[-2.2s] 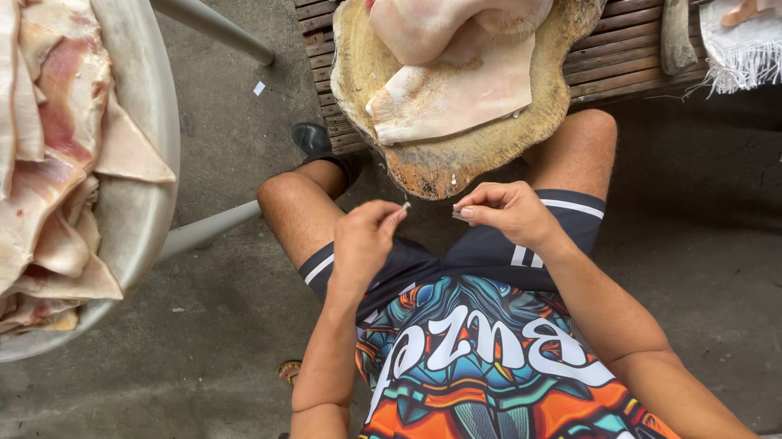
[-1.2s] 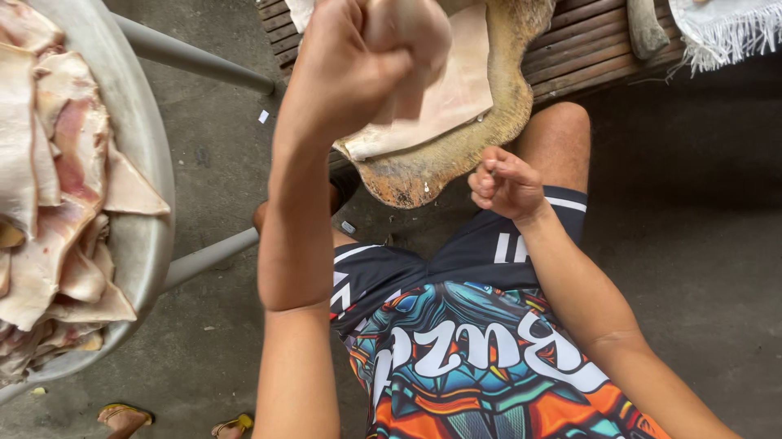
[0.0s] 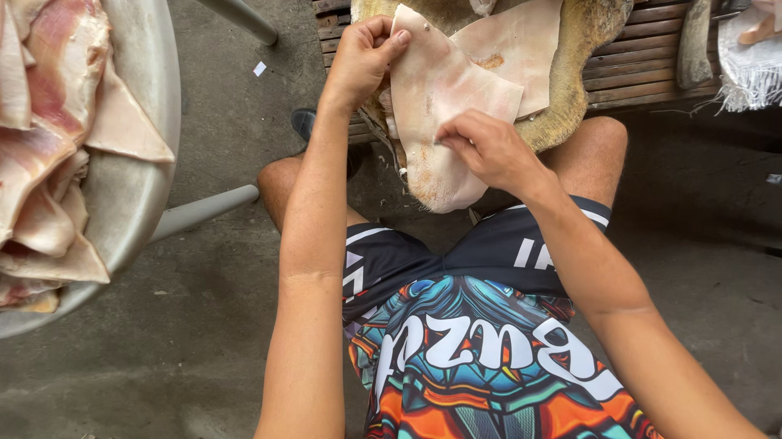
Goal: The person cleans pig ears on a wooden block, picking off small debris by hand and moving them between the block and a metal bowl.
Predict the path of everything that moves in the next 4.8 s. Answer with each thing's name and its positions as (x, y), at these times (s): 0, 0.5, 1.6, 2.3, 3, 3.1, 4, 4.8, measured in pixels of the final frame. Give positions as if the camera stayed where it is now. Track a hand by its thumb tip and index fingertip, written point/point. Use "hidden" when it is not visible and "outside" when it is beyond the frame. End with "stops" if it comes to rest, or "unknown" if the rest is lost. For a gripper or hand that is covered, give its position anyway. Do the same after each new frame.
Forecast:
pale floppy piece of pig skin: (440, 104) (442, 131) (441, 136) (445, 132) (453, 109) stops
right hand: (449, 144)/(445, 139) (418, 108)/(419, 104) (412, 120)/(415, 119) (434, 90)/(431, 89) (421, 162)/(417, 160) (425, 158)/(421, 156) (417, 173)/(417, 170) (428, 181)/(427, 174)

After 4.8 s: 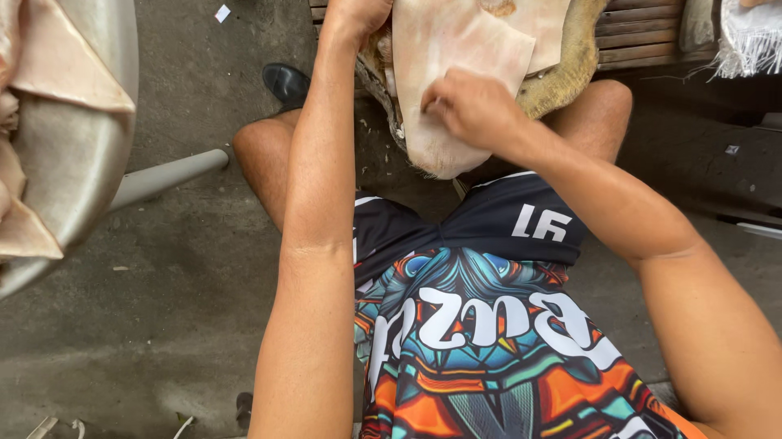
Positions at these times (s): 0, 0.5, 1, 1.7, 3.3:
right hand: (428, 138)/(426, 131) (431, 143)/(430, 140) (438, 153)/(432, 148) (430, 128)/(424, 124) (481, 103)/(476, 98)

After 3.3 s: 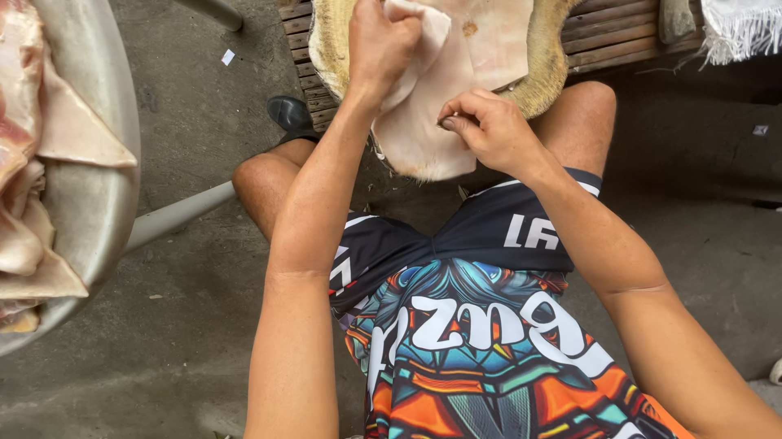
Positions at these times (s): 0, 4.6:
pale floppy piece of pig skin: (423, 98) (426, 59)
left hand: (411, 21)/(412, 9) outside/(385, 8)
right hand: (450, 122)/(445, 118) (398, 146)/(398, 133)

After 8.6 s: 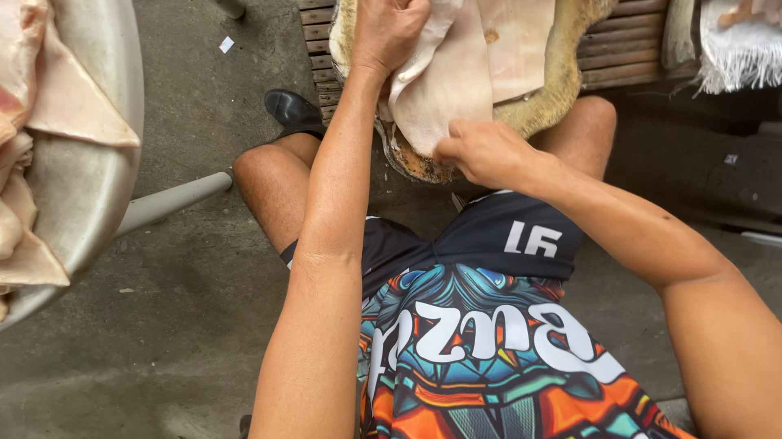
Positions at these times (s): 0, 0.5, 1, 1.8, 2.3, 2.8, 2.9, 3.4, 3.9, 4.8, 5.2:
pale floppy piece of pig skin: (442, 76) (436, 67) (444, 84) (444, 101) (444, 101) (444, 101) (444, 101) (438, 82) (442, 82) (441, 96) (440, 92)
small metal razor blade: hidden hidden (452, 192) (438, 225) (444, 234) (467, 207) (467, 203) hidden hidden hidden hidden
left hand: outside/(418, 7) (428, 1)/(415, 20) outside (449, 235)/(426, 205) (431, 236)/(428, 222) (413, 224)/(403, 222) (413, 224)/(402, 213) (393, 111)/(385, 120) (409, 102)/(405, 109) (403, 100)/(395, 104) (400, 100)/(393, 103)
right hand: (437, 147)/(432, 145) (433, 134)/(430, 132) (459, 185)/(452, 183) (448, 222)/(444, 223) (455, 231)/(453, 229) (473, 211)/(463, 192) (472, 202)/(462, 187) (427, 145)/(418, 139) (431, 137)/(426, 134) (430, 151)/(423, 147) (431, 153)/(423, 150)

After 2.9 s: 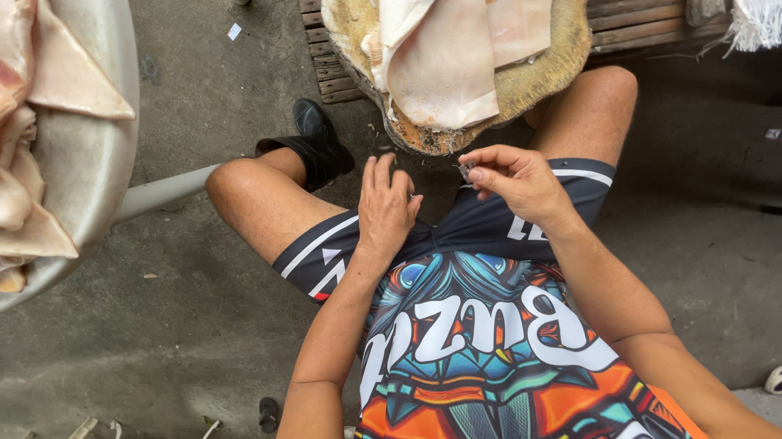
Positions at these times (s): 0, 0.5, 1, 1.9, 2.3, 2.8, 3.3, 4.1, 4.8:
pale floppy piece of pig skin: (440, 63) (432, 42) (437, 42) (437, 58) (437, 53) (433, 60) (437, 59) (413, 69) (420, 44)
left hand: (414, 198)/(403, 186) (388, 76)/(380, 87) (404, 65)/(402, 74) (398, 63)/(391, 70) (395, 64)/(389, 69) (396, 60)/(391, 65) (394, 59)/(388, 66) (384, 58)/(378, 60) (382, 60)/(377, 58)
right hand: (472, 170)/(462, 155) (425, 112)/(415, 105) (426, 101)/(420, 97) (426, 116)/(418, 112) (427, 118)/(418, 114) (436, 113)/(425, 113) (438, 115)/(431, 114) (421, 88)/(415, 88) (430, 97)/(423, 94)

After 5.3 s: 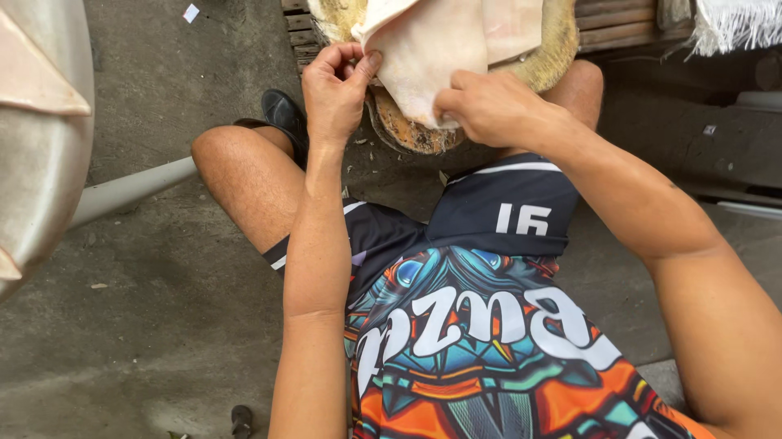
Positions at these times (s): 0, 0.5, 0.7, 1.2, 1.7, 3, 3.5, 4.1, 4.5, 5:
pale floppy piece of pig skin: (425, 51) (415, 48) (429, 51) (418, 70) outside (406, 31) (427, 91) (405, 103) (401, 102) (402, 110)
small metal razor blade: hidden hidden hidden (484, 157) (492, 151) (505, 153) (525, 169) (445, 97) hidden hidden
left hand: (376, 55)/(370, 54) (376, 55)/(370, 54) (381, 42)/(381, 25) (449, 79)/(448, 48) (459, 93)/(472, 34) (437, 11)/outside (447, 86)/(434, 63) (425, 80)/(399, 50) (419, 52)/(405, 44) (418, 46)/(408, 38)
right hand: (442, 109)/(431, 110) (437, 99)/(431, 98) (463, 121)/(458, 119) (493, 155)/(485, 150) (500, 148)/(494, 144) (514, 147)/(507, 143) (534, 162)/(526, 160) (463, 100)/(455, 94) (434, 102)/(428, 98) (432, 95)/(426, 97)

